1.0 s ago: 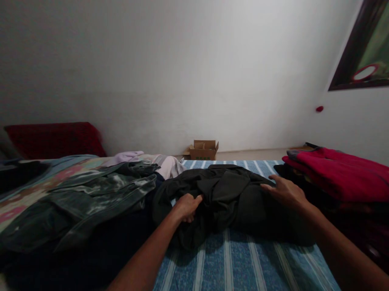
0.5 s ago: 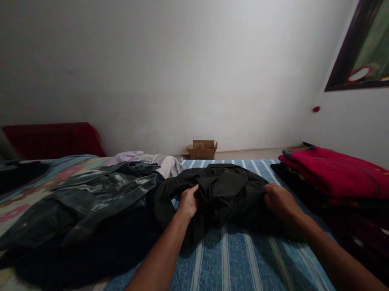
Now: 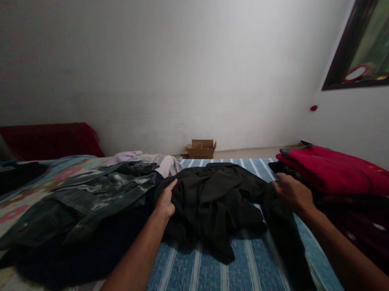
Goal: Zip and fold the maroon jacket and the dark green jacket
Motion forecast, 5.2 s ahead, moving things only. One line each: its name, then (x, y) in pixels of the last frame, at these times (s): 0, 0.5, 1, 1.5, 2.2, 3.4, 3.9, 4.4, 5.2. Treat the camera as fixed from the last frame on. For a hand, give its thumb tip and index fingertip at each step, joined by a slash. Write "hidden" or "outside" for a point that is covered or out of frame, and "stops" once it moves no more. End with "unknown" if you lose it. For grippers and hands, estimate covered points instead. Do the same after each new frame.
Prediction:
dark green jacket: (218, 202) (215, 205) (219, 230) (213, 237) (217, 248) (224, 266) (229, 251) (219, 224) (218, 215)
left hand: (181, 183)/(187, 182) (188, 195)/(189, 189) (164, 217)/(171, 216) (164, 257)/(165, 234) (147, 244)/(150, 230) outside (228, 272)/(224, 258) (277, 233)/(278, 229) (284, 236)/(294, 233)
right hand: (274, 184)/(275, 181) (223, 217)/(230, 222) unknown

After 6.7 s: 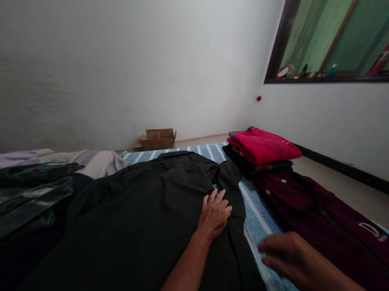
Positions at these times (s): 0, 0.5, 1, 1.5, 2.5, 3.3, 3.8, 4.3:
dark green jacket: (163, 212) (164, 209) (163, 209) (163, 214) (155, 212) (158, 210) (165, 212) (172, 221)
left hand: (230, 208)/(230, 204) (231, 209)/(229, 203) (230, 209)/(230, 204) (230, 208)/(230, 204) (210, 200)/(208, 190) (210, 202)/(212, 194) (209, 212)/(213, 203) (185, 263)/(191, 239)
right hand: (262, 255)/(266, 263) (234, 195)/(232, 198) (246, 208)/(249, 217) unknown

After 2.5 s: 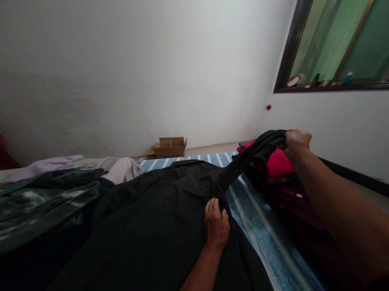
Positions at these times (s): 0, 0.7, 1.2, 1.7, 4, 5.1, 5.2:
dark green jacket: (170, 218) (171, 217) (178, 219) (184, 227) (185, 249) (189, 231) (188, 231)
left hand: (221, 210)/(219, 199) (221, 213)/(223, 204) (220, 223)/(224, 214) (197, 274)/(203, 250) unknown
right hand: (283, 134)/(285, 129) (229, 190)/(236, 192) (242, 181)/(244, 181) (244, 208)/(246, 211) (282, 278)/(287, 282) (230, 207)/(228, 211) (231, 206)/(229, 209)

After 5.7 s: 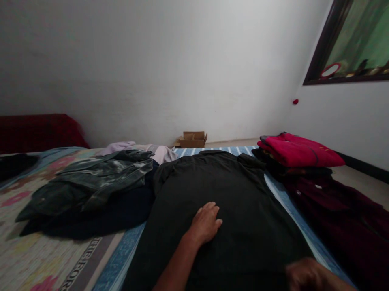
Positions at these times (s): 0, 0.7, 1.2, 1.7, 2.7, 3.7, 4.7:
left hand: (220, 221)/(220, 209) (198, 211)/(199, 206) (172, 200)/(174, 202) (156, 196)/(150, 194) (143, 156)/(147, 156) (164, 196)/(164, 194) (154, 238)/(150, 217)
right hand: outside (231, 277)/(228, 275) (201, 223)/(201, 225) (195, 210)/(193, 213) (138, 236)/(149, 238) (138, 240)/(136, 234) (206, 209)/(203, 212)

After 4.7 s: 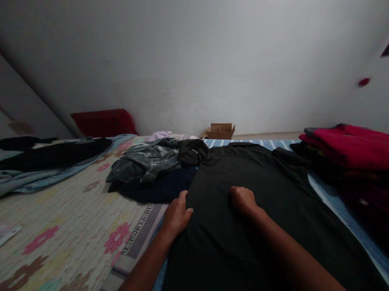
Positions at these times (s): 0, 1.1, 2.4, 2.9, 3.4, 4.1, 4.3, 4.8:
left hand: (191, 211)/(187, 193) (189, 242)/(190, 218) unknown
right hand: (236, 195)/(232, 198) outside outside outside outside outside outside outside

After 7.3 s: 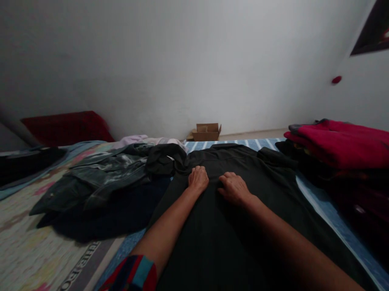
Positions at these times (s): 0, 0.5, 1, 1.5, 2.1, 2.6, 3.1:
dark green jacket: (232, 198) (231, 193) (228, 192) (224, 190) stops
left hand: (205, 173)/(205, 173) (192, 156)/(190, 157) (189, 150)/(189, 149) (202, 158)/(202, 159) (197, 160)/(200, 158) (200, 160)/(201, 157) (196, 159)/(198, 157)
right hand: (220, 191)/(221, 186) (213, 190)/(213, 182) (213, 190)/(214, 180) (212, 190)/(213, 178) (245, 150)/(248, 147) (249, 148)/(253, 146) (256, 150)/(262, 151)

